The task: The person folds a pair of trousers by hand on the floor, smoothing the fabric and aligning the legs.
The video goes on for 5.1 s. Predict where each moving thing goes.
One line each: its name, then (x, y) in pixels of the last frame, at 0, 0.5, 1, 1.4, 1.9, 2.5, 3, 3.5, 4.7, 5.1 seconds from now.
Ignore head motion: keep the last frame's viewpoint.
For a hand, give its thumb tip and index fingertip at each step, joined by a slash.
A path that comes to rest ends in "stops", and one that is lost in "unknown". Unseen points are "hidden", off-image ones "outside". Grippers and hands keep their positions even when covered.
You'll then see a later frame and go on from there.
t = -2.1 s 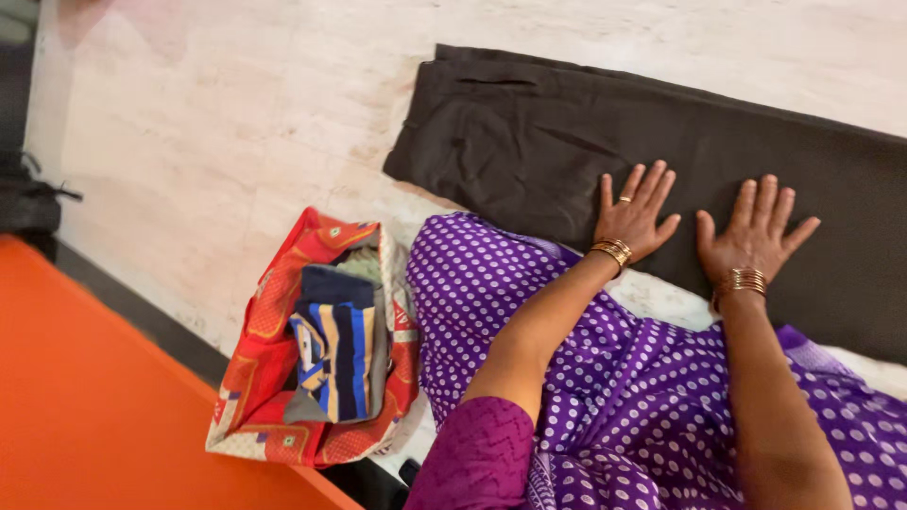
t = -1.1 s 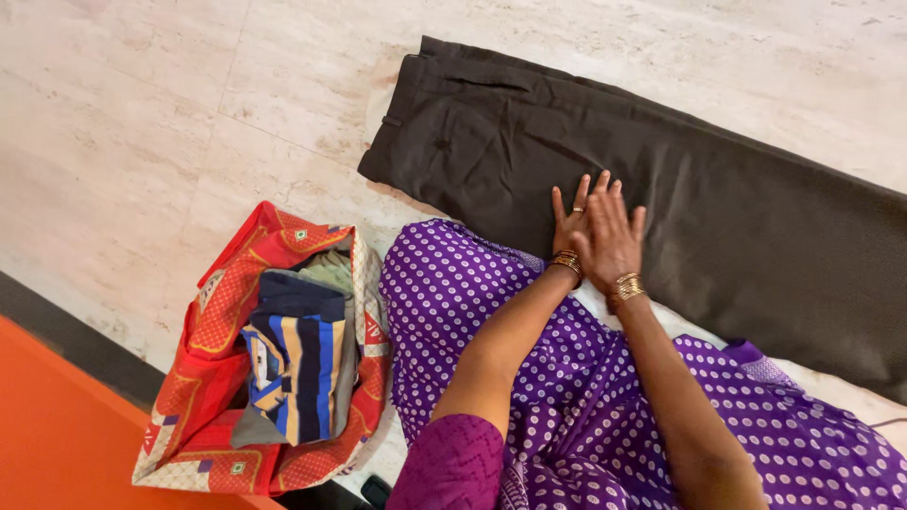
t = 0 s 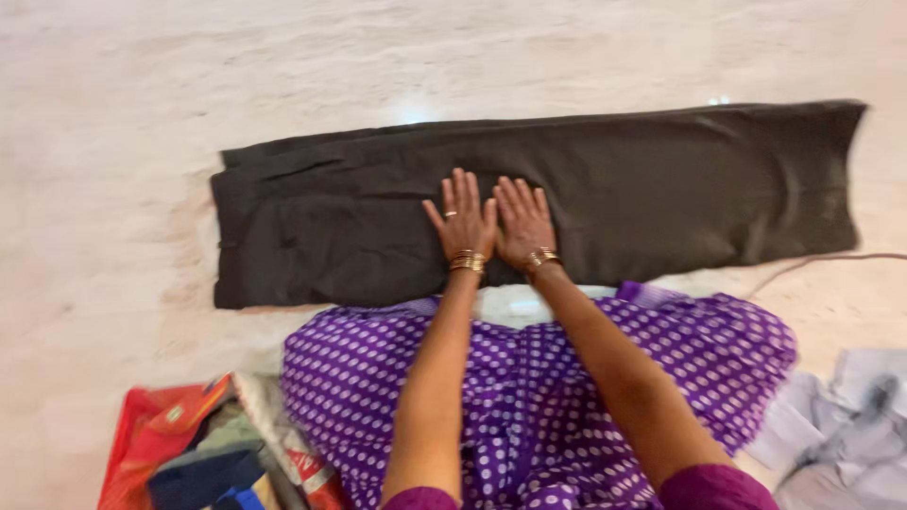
dark brown trousers: (546, 198) (546, 198) (546, 198) (546, 198) (564, 187) (565, 189) (566, 176) stops
left hand: (493, 199)/(470, 171) (490, 191)/(466, 160) (560, 199)/(542, 168) (564, 204)/(546, 170) (565, 205)/(549, 170) (565, 204)/(548, 169) (559, 203)/(541, 167) (568, 202)/(550, 166) (498, 172)/(474, 137) (381, 143)/(348, 115)
right hand: (494, 221)/(498, 184) (551, 198)/(575, 159) (559, 198)/(580, 159) (641, 195)/(677, 159) (880, 237)/(885, 244) (894, 230)/(901, 236) (608, 190)/(629, 149) (747, 113)/(790, 78) (616, 165)/(643, 129) (619, 161)/(647, 127)

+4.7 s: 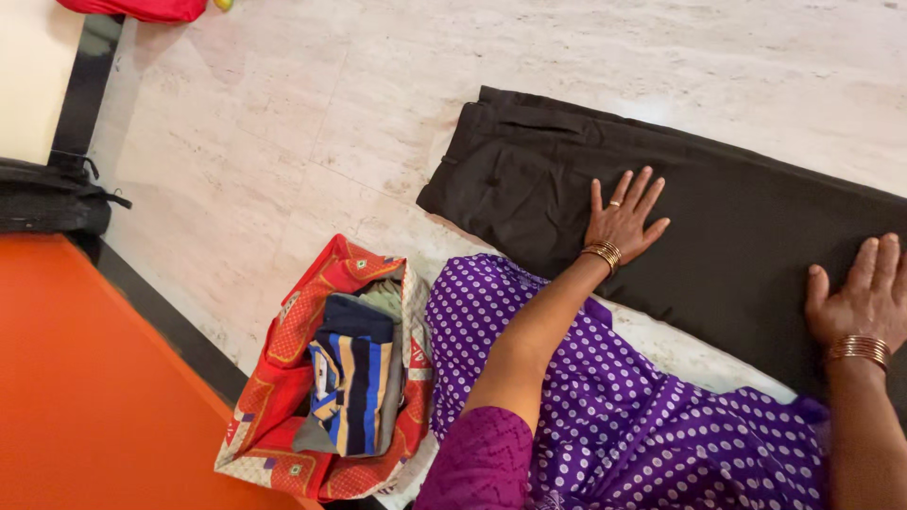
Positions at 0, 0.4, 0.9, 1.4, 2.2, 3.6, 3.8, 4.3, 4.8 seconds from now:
dark brown trousers: (751, 248) (751, 248) (751, 248) (751, 248) (723, 243) (674, 244) (674, 242) (681, 245) (685, 260)
left hand: (665, 222)/(657, 179) (563, 154)/(546, 119) (643, 200)/(630, 162) (715, 281)/(716, 238) (704, 283)/(704, 242) (696, 296)/(697, 251) (695, 293)/(698, 249) (706, 291)/(707, 247) outside
right hand: (815, 268)/(875, 243) (821, 266)/(881, 243) (777, 254)/(831, 226) (880, 274)/outside outside outside/(894, 363) outside/(883, 380) (880, 421)/(878, 401) (842, 405)/(866, 366)

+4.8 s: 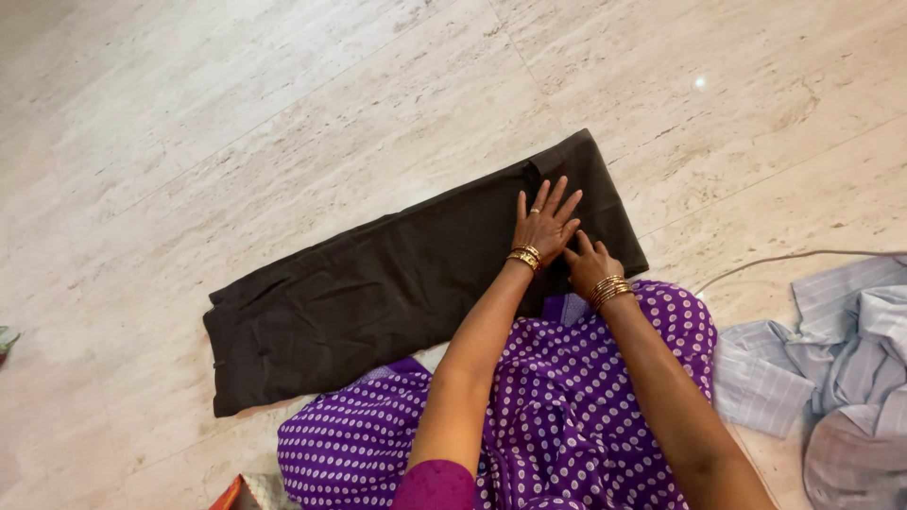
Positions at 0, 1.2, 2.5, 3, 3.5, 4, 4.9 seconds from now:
dark brown trousers: (432, 272) (425, 263) (412, 269) (400, 281) (372, 308) (344, 333) (349, 306)
left hand: (575, 222)/(576, 192) (564, 175)/(552, 144) (549, 191)/(535, 160) (551, 213)/(552, 201) (512, 210)/(541, 203) (444, 204)/(467, 199) (466, 187)/(466, 185)
right hand: (572, 279)/(560, 249) (565, 257)/(555, 239) (579, 247)/(602, 201) (603, 236)/(619, 227) (552, 261)/(550, 237) (501, 319)/(480, 296) (485, 309)/(471, 299)

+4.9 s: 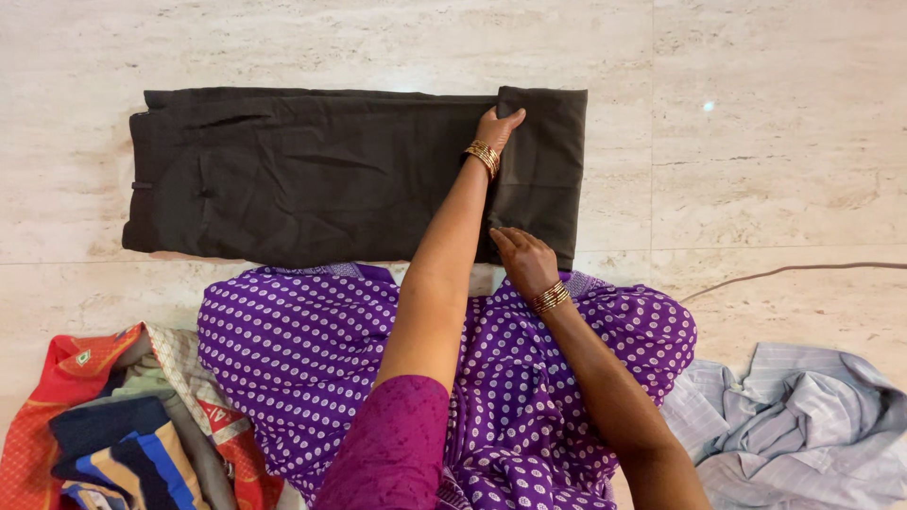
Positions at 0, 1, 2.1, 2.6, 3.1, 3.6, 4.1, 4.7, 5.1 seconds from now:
dark brown trousers: (357, 176) (355, 194) (354, 214) (351, 220) (364, 227) (365, 231) (392, 231) stops
left hand: (527, 106)/(524, 104) (533, 248)/(528, 214) (510, 295)/(513, 259) (509, 294)/(518, 258) (512, 295)/(514, 265) (413, 262)/(395, 235) (428, 277)/(416, 246) (456, 256)/(447, 221) (461, 265)/(452, 231)
right hand: (502, 245)/(493, 229) (497, 195)/(496, 163) (560, 250)/(596, 230) (571, 253)/(581, 244) (566, 256)/(605, 230) (560, 264)/(599, 237) (485, 266)/(511, 229) (499, 278)/(528, 244) (497, 276)/(525, 242)

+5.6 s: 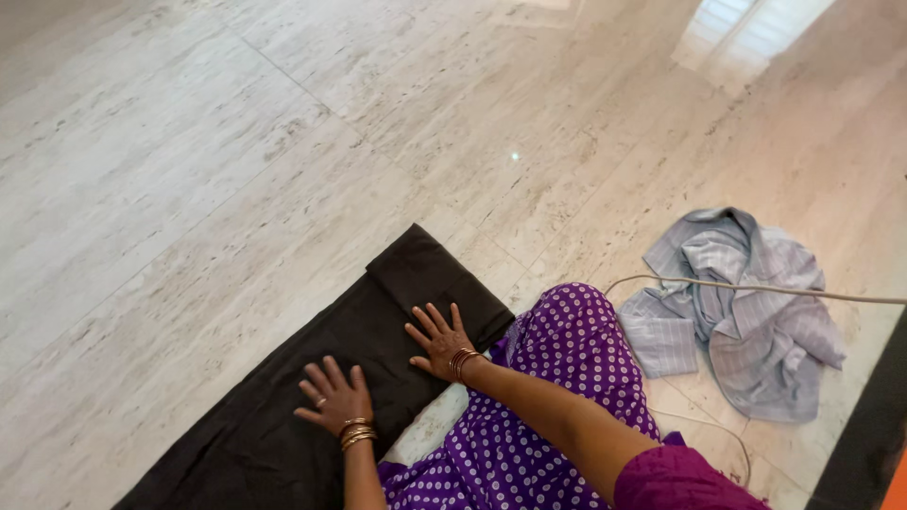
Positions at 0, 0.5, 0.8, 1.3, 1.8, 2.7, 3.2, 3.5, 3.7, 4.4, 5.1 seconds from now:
dark brown trousers: (305, 404) (305, 404) (305, 404) (305, 404) (305, 404) (305, 404) (305, 404) (310, 416) (298, 428) (298, 434) (324, 404)
left hand: (356, 367)/(325, 356) (346, 370)/(316, 359) (392, 395)/(369, 375) (335, 440)/(298, 435) (298, 475)/(265, 465) (204, 498)/(157, 508) (345, 427)/(314, 415) (351, 438)/(322, 429) (355, 442)/(329, 430) (374, 442)/(344, 430) (394, 449)/(350, 428)
right hand: (411, 361)/(408, 324) (407, 361)/(404, 324) (404, 365)/(401, 327) (405, 363)/(400, 326) (395, 367)/(391, 330) (353, 421)/(341, 388) (376, 418)/(363, 383) (429, 361)/(422, 345) (437, 346)/(434, 328) (439, 314)/(426, 302) (477, 282)/(470, 262)

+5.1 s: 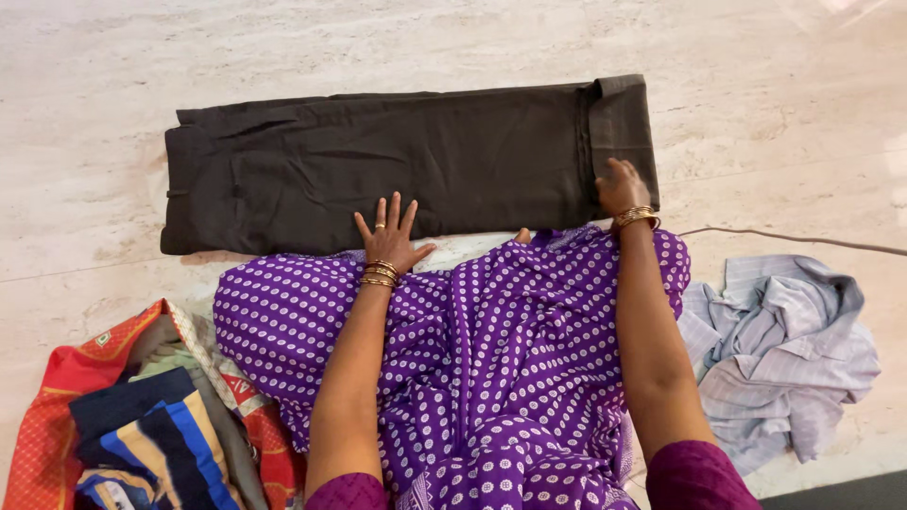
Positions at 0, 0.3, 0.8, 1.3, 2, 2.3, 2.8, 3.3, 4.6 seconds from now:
dark brown trousers: (411, 166) (409, 173) (408, 182) (393, 183) (397, 185) (414, 175) (417, 178) (417, 178) (440, 159)
left hand: (432, 246)/(412, 202) (417, 241)/(399, 204) (249, 236)/(183, 249) (200, 250)/(128, 284) (398, 210)/(381, 182) (398, 208)/(380, 178) (393, 204)/(372, 175) (392, 203)/(370, 173) (286, 98)/(284, 97)
right hand: (605, 178)/(615, 155) (580, 200)/(582, 167) (592, 197)/(587, 170) (598, 198)/(589, 171) (668, 192)/(683, 166) (628, 172)/(648, 149) (531, 175)/(552, 148) (470, 159)/(484, 124) (510, 136)/(530, 113)

